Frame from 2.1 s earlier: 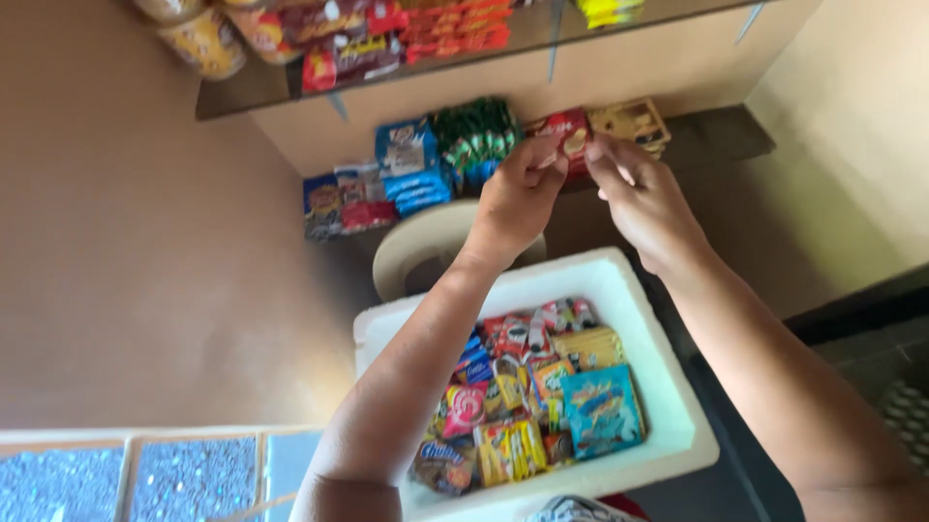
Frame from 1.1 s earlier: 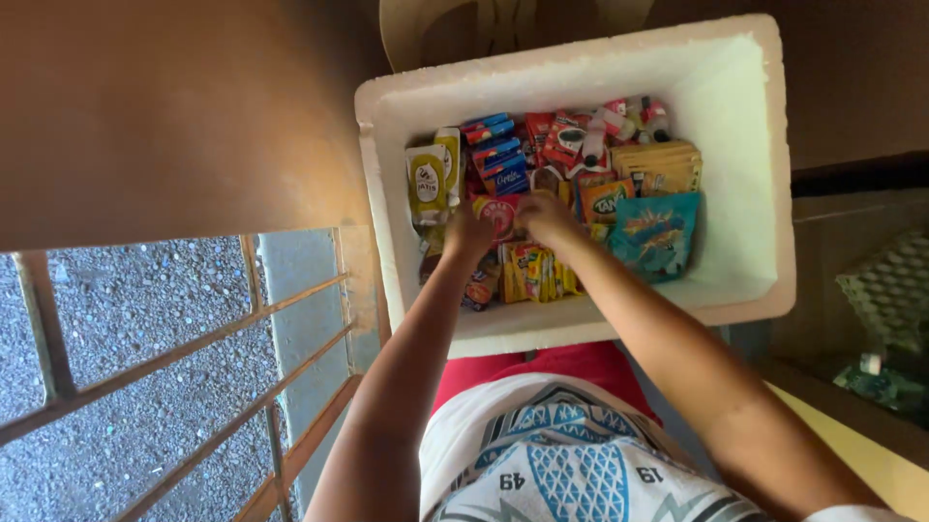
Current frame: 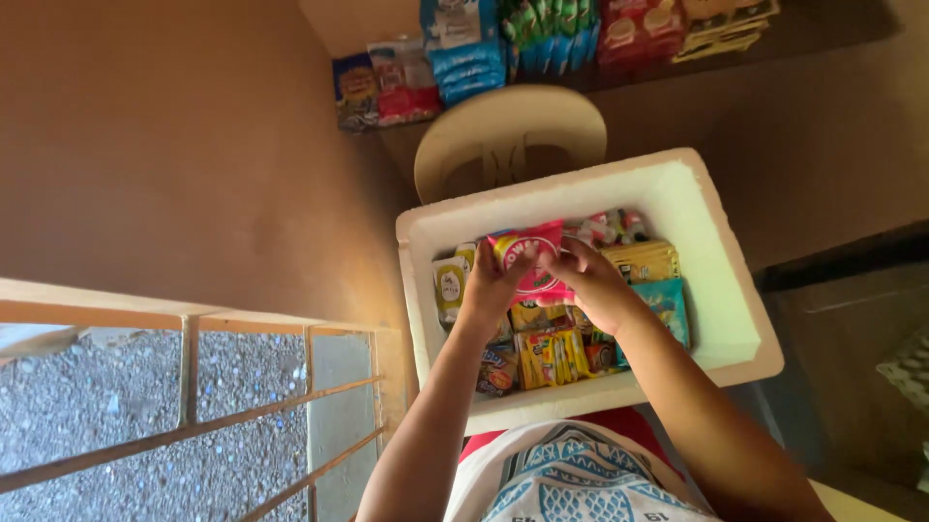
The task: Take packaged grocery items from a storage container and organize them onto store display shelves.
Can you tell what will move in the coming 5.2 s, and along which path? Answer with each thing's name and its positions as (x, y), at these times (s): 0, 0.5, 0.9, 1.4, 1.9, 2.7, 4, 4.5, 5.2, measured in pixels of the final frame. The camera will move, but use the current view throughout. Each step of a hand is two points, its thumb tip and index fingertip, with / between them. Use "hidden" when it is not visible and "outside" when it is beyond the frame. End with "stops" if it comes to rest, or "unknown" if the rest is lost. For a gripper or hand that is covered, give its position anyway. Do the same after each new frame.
pink Dowee snack packet: (528, 261) (547, 270) (552, 245) (482, 177) (424, 78) (419, 69) hidden hidden hidden
strip of yellow sachets: (553, 358) (553, 358) (553, 358) (553, 358) (553, 358) (553, 358) (553, 358) (553, 337) (557, 254)
left hand: (531, 250)/(517, 237) (524, 240)/(514, 252) (537, 250)/(514, 238) (475, 200)/(457, 194) (433, 102)/(406, 84) (426, 97)/(405, 73) (513, 256)/(509, 250) (554, 346)/(530, 319) (548, 271)/(547, 263)
right hand: (549, 257)/(538, 243) (562, 238)/(554, 252) (566, 216)/(548, 241) (506, 206)/(517, 181) (446, 128)/(448, 89) (423, 110)/(439, 66) (522, 259)/(518, 243) (555, 345)/(547, 312) (564, 266)/(560, 248)

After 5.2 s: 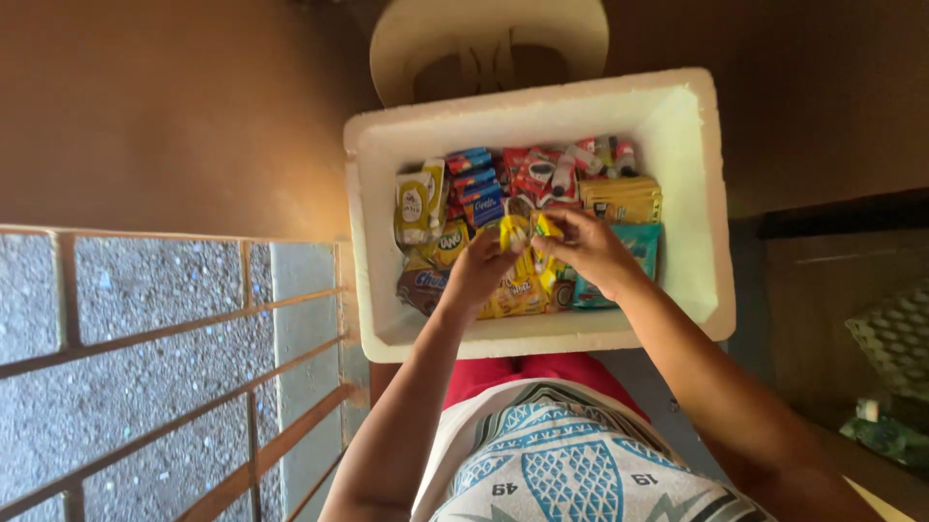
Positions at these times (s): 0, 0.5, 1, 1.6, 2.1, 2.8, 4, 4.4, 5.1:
strip of yellow sachets: (528, 235) (564, 322) (565, 377) (581, 280) (577, 301) (611, 267) (577, 305) (581, 333) (586, 227)
left hand: (519, 248)/(521, 236) (540, 239)/(545, 188) (536, 262)/(529, 222) (479, 216)/(486, 191) (508, 145)/(578, 166) (569, 234)/(570, 211) (519, 181)/(535, 153) (518, 188)/(539, 155) (584, 205)/(576, 136)
right hand: (537, 245)/(536, 220) (550, 262)/(580, 167) (555, 269)/(550, 225) (652, 214)/(650, 177) (677, 214)/(681, 196) (625, 163)/(611, 144) (584, 205)/(566, 144) (562, 232)/(556, 148) (593, 170)/(569, 140)

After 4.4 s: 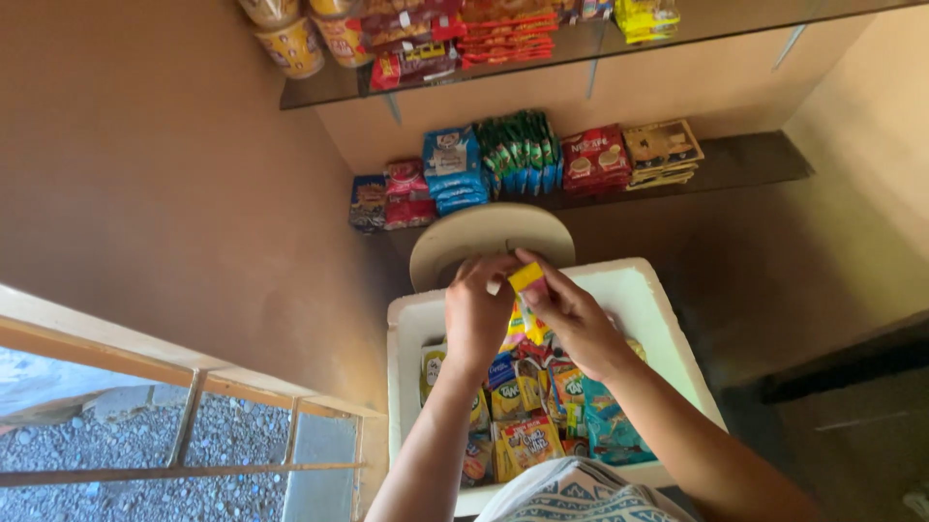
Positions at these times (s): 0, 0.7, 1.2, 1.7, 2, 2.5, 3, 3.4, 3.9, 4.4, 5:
strip of yellow sachets: (525, 297) (528, 265) (501, 275) (525, 275) (521, 281) (528, 287) (533, 277) (545, 230) (502, 64) (455, 5) (443, 26)
left hand: (503, 280)/(513, 259) (539, 279)/(534, 252) (473, 241)/(505, 245) (506, 250)/(537, 250) (510, 258)/(530, 265) (507, 264)/(535, 263) (531, 268)/(543, 258) (543, 244)/(541, 237) (510, 111)/(501, 93) (479, 30)/(464, 20) (457, 16)/(468, 8)
right hand: (529, 296)/(521, 254) (550, 273)/(535, 260) (527, 340)/(517, 302) (549, 264)/(538, 242) (544, 262)/(537, 238) (544, 269)/(535, 283) (535, 293)/(520, 278) (536, 263)/(558, 207) (512, 103)/(499, 27) (480, 42)/outside (465, 50)/(466, 53)

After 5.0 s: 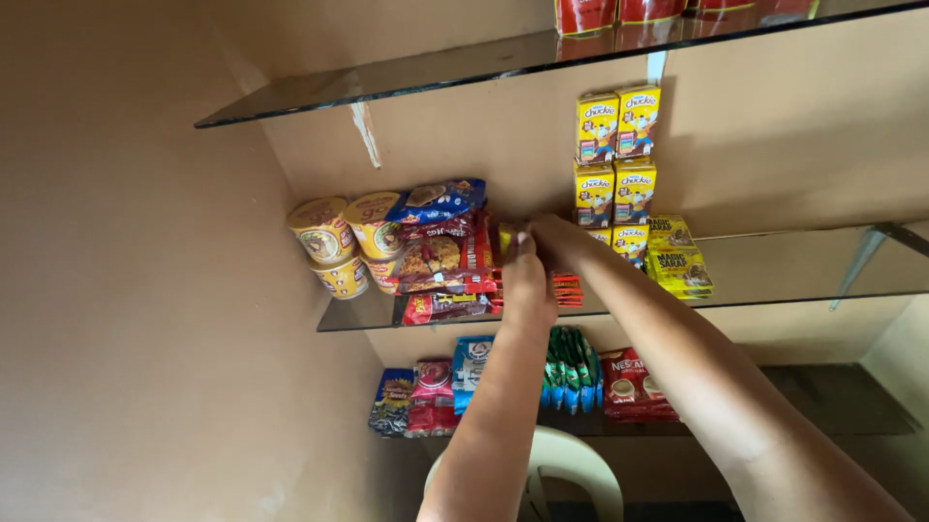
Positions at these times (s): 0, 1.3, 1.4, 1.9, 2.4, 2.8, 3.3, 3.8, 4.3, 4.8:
strip of yellow sachets: (509, 241) (545, 217) stops
left hand: (523, 235)/(534, 226) (555, 378)/(555, 357) (553, 401)/(556, 384) (556, 484)/(567, 492) outside outside outside outside outside outside
right hand: (526, 252)/(527, 253) (587, 382)/(565, 343) (585, 418)/(564, 379) outside/(557, 492) outside outside outside outside outside outside

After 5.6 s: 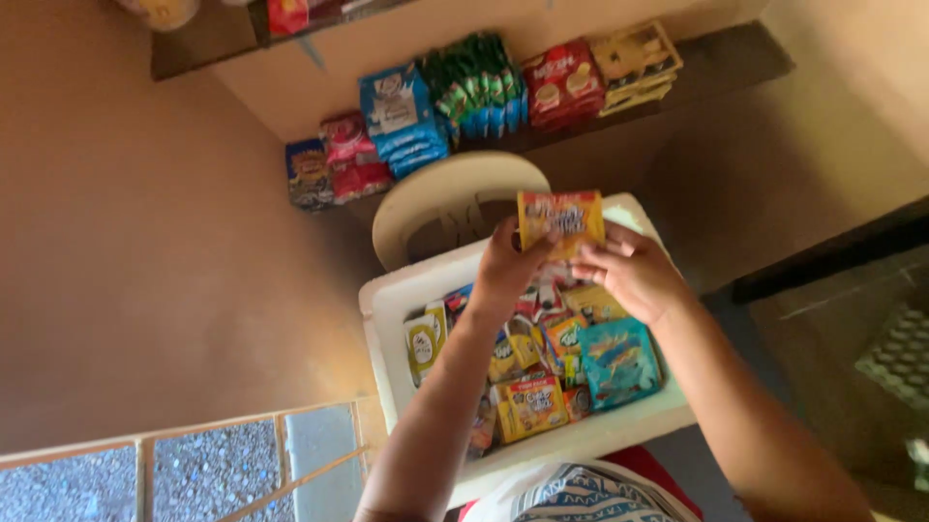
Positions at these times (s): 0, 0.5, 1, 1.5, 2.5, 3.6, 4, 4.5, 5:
Cheez Whiz twin pack: (560, 223) outside outside outside hidden hidden hidden hidden hidden
Cheez Whiz twin pack: (530, 406) (530, 406) (530, 406) (530, 406) (530, 406) (542, 339) (536, 318) (555, 294) (585, 231)
left hand: (549, 234)/(544, 237) (607, 9)/outside (588, 12)/outside outside (530, 308)/(528, 307) (526, 341)/(524, 336) (536, 317)/(535, 306) (540, 286)/(545, 280) (572, 253)/(563, 233)
right hand: (589, 248)/(580, 226) (665, 1)/outside outside outside (560, 295)/(555, 299) (545, 331)/(544, 325) (551, 308)/(546, 307) (580, 267)/(568, 271) (611, 238)/(606, 225)

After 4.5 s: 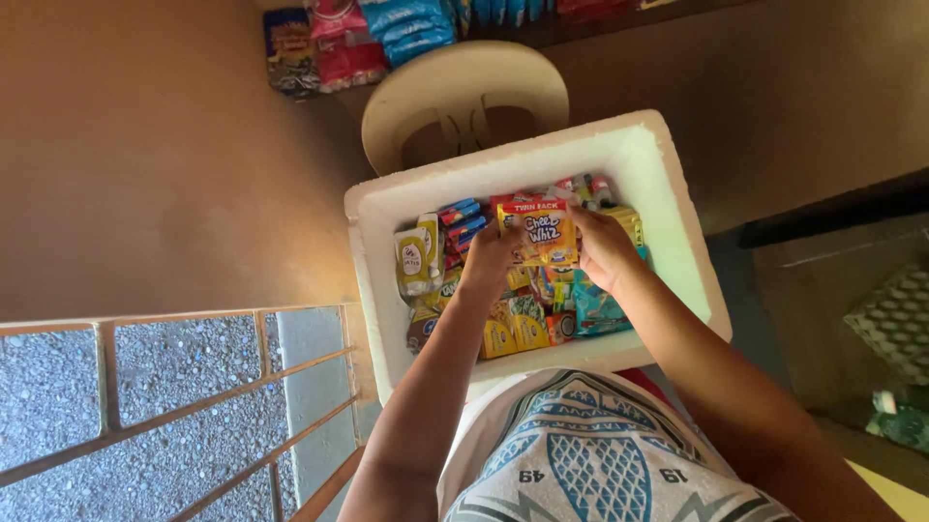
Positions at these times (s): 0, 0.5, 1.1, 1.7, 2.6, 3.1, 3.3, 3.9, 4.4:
Cheez Whiz twin pack: (537, 233) (575, 166) outside outside outside hidden hidden hidden hidden
yellow twin sachet with blue logos: (512, 329) (512, 329) (512, 329) (512, 329) (512, 329) (512, 329) (512, 329) (512, 329) (513, 306)
left hand: (523, 223)/(530, 216) (559, 190)/(553, 166) outside outside outside (545, 134)/(539, 147) (509, 244)/(513, 251) (486, 308)/(483, 294) (491, 298)/(485, 294)
right hand: (568, 205)/(555, 208) (604, 176)/(601, 159) outside outside outside (581, 110)/(565, 133) (526, 221)/(520, 233) (524, 297)/(527, 292) (520, 304)/(528, 281)

